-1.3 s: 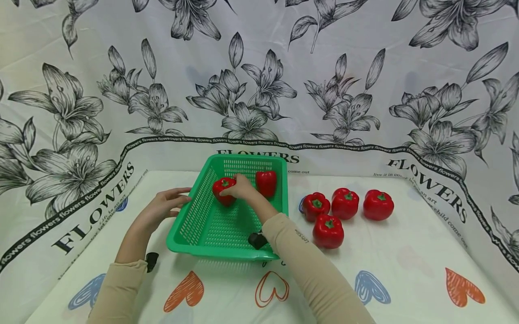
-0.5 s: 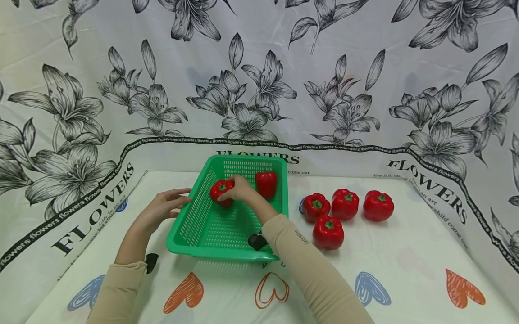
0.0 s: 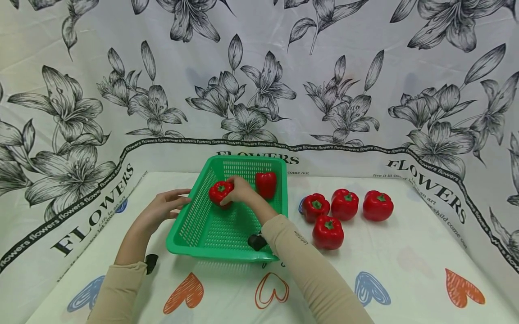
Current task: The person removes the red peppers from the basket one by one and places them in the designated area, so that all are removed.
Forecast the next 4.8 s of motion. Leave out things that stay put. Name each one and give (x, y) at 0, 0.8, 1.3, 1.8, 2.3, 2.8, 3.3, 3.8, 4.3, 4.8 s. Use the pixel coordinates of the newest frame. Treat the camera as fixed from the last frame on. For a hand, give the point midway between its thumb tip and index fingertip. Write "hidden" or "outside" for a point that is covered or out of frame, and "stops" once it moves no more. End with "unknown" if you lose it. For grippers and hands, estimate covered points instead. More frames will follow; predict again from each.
red bell pepper: (221, 193) (222, 194) (219, 187) (226, 177) (245, 172) (275, 180) (316, 193) (353, 207) (358, 224) (357, 226)
right hand: (218, 192) (217, 190) (216, 181) (222, 172) (242, 169) (275, 177) (319, 191) (357, 206) (360, 223) (358, 225)

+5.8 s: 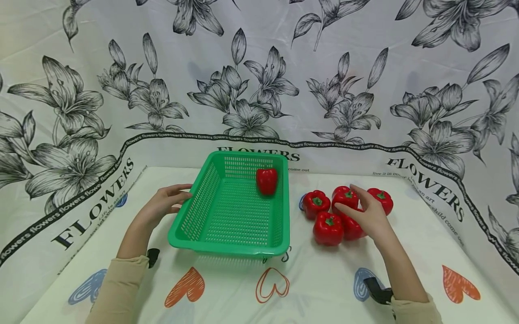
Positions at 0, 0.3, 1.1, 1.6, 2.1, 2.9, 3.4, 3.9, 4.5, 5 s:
red bell pepper: (267, 181) (267, 181) (267, 181) (267, 181) (267, 181) (264, 183) (261, 187) (258, 187) stops
right hand: (340, 194) (321, 184) (270, 158) (255, 142) (254, 150) (259, 167) (253, 175) (255, 180) stops

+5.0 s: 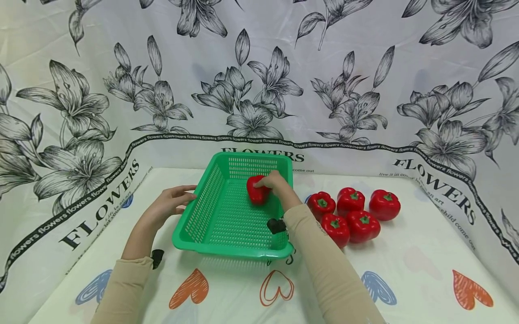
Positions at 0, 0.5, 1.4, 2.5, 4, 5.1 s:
red bell pepper: (258, 190) (256, 181) (265, 169) (314, 190) (396, 214) (417, 211)
right hand: (258, 180) (256, 172) (264, 161) (319, 184) (405, 210) (429, 210)

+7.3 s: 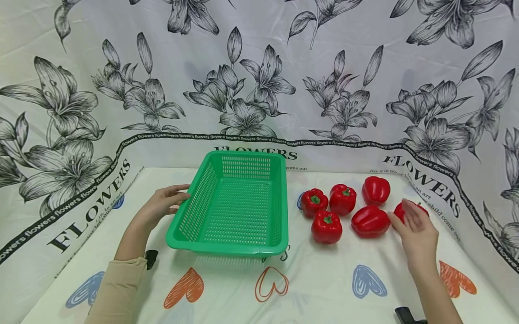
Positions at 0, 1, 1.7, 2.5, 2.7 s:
red bell pepper: (371, 221) (362, 221) (358, 226) stops
right hand: (397, 207) (360, 218) (363, 211) (420, 213) (410, 213)

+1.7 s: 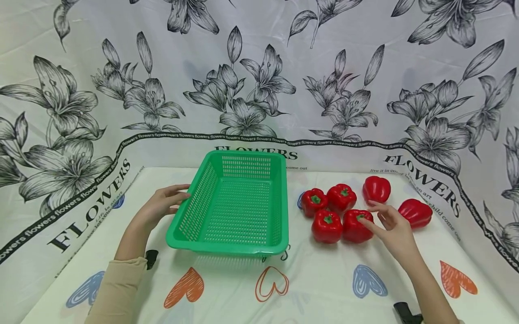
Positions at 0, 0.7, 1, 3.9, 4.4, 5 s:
red bell pepper: (415, 213) (411, 216) (405, 217) (392, 229) stops
right hand: (364, 211) (421, 213) (411, 213) unknown

